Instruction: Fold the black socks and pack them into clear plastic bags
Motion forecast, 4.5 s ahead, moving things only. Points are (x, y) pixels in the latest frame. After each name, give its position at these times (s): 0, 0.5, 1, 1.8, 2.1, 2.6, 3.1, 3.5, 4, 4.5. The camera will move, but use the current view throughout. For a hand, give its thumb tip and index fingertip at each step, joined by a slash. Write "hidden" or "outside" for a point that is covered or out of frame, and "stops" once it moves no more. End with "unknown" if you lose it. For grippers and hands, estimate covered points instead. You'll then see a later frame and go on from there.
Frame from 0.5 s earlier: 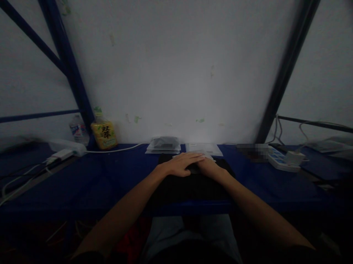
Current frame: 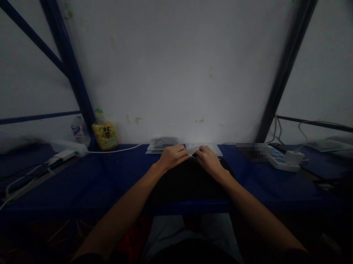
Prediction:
black socks: hidden hidden hidden (194, 155) (193, 165) (195, 166) (197, 168) (196, 161) hidden hidden
clear plastic bag: (191, 155) (188, 156) (188, 155) (194, 153) (193, 164) (192, 169) (196, 166) (196, 160) (197, 157) (196, 155)
left hand: (189, 157)/(187, 155) (187, 157)/(189, 157) (187, 157)/(188, 157) (174, 148)/(174, 150) (188, 157)/(189, 151) (194, 167)/(192, 157) (194, 177)/(198, 161) (190, 166)/(192, 161) (188, 160)/(187, 159) (185, 155)/(182, 154)
right hand: (198, 156)/(194, 154) (192, 158)/(189, 157) (193, 156)/(192, 156) (215, 153)/(214, 154) (204, 155)/(201, 152) (195, 166)/(192, 158) unknown

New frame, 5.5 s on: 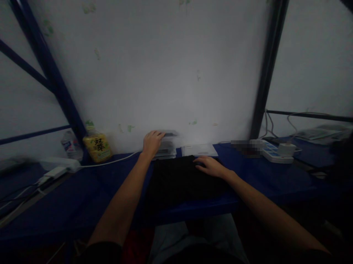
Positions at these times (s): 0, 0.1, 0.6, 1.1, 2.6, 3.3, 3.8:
clear plastic bag: (167, 133) (167, 143) (160, 145) stops
black socks: (185, 169) (185, 169) (184, 165) (178, 169) (183, 178) (151, 186) (169, 182)
left hand: (162, 140)/(167, 135) (160, 145)/(165, 141) (169, 165)/(168, 162) (163, 161)/(163, 160) (153, 206)/(160, 193) (153, 207)/(160, 195) (152, 204)/(159, 193)
right hand: (198, 166)/(194, 163) (196, 171)/(192, 167) (196, 161)/(194, 159) (195, 156)/(194, 158) (219, 161)/(225, 162) (184, 176)/(184, 179) (218, 178)/(204, 182)

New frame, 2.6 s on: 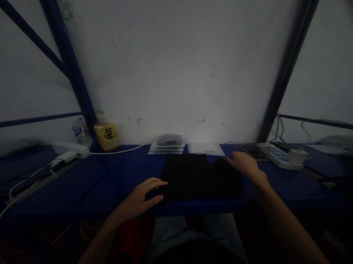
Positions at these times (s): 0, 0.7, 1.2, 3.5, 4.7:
black socks: (196, 172) (184, 172) (187, 173) (220, 129) (209, 165)
clear plastic bag: (206, 149) (206, 149) (206, 149) (212, 157) hidden
left hand: (162, 196)/(169, 185) (162, 197)/(169, 187) (161, 194)/(168, 184) (205, 162)/(212, 161) unknown
right hand: (228, 160)/(233, 162) (192, 171)/(192, 174) (226, 177)/(212, 179) (221, 126)/(223, 127) (217, 179)/(206, 173)

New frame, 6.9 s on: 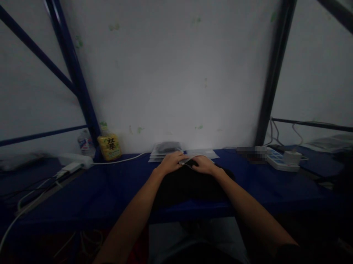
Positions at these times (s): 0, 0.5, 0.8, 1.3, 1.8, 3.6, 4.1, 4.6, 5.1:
clear plastic bag: (189, 161) (186, 159) (184, 159) (188, 159) (188, 169) (171, 145) stops
black socks: (193, 189) (193, 189) (193, 189) (193, 189) (193, 189) (193, 189) (196, 179) (185, 182) (193, 176)
left hand: (183, 163)/(189, 158) (182, 164)/(184, 165) (182, 164)/(182, 166) (174, 159)/(174, 160) (190, 167)/(188, 159) (168, 152)/(175, 146) (171, 167)/(177, 164) (167, 162)/(168, 160) (168, 187)/(169, 188)
right hand: (193, 166)/(187, 160) (185, 164)/(185, 164) (186, 163)/(185, 163) (203, 157)/(202, 158) (192, 164)/(189, 160) (195, 168)/(193, 166) (194, 170)/(194, 161) (201, 159)/(200, 159) (210, 187)/(205, 186)

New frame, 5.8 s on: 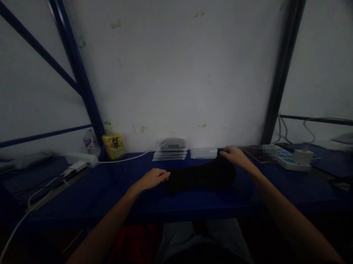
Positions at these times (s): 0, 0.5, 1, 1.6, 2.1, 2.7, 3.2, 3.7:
black socks: (204, 176) (198, 178) (210, 173) (206, 174) (201, 177) (220, 153) (207, 153) (207, 167)
clear plastic bag: (205, 153) (205, 153) (205, 153) (205, 153) (205, 153) (206, 156) (212, 168) (191, 160)
left hand: (170, 172)/(167, 181) (169, 179)/(170, 180) (168, 177)/(168, 178) (167, 181)/(168, 179) (190, 177)/(193, 174) (204, 160)/(203, 161) (207, 171)/(214, 170) (200, 171)/(205, 167)
right hand: (220, 152)/(223, 156) (203, 168)/(198, 169) (221, 164)/(217, 163) (209, 167)/(199, 166) (214, 178)/(201, 175) (223, 152)/(223, 152) (216, 155)/(210, 150) (214, 175)/(207, 173)

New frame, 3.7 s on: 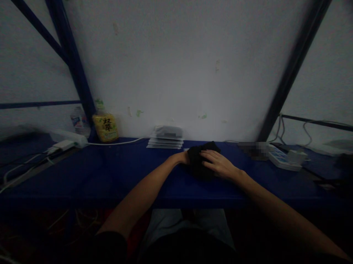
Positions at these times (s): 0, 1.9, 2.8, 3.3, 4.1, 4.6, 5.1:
black socks: (201, 159) (199, 160) (199, 151) (198, 154) (197, 146) (197, 155) (199, 156)
clear plastic bag: (186, 150) (207, 156) (202, 146) (200, 149) (198, 145) (198, 156) (197, 159)
left hand: (194, 162)/(199, 159) (197, 163)/(212, 151) (194, 147)/(193, 147) (194, 150)/(195, 150) (183, 140)/(181, 142) (190, 148)/(192, 146) (199, 162)/(195, 149)
right hand: (209, 167)/(202, 165) (197, 158)/(192, 152) (200, 148)/(197, 146) (197, 150)/(197, 150) (212, 142)/(211, 142) (205, 148)/(203, 144) (195, 157)/(195, 150)

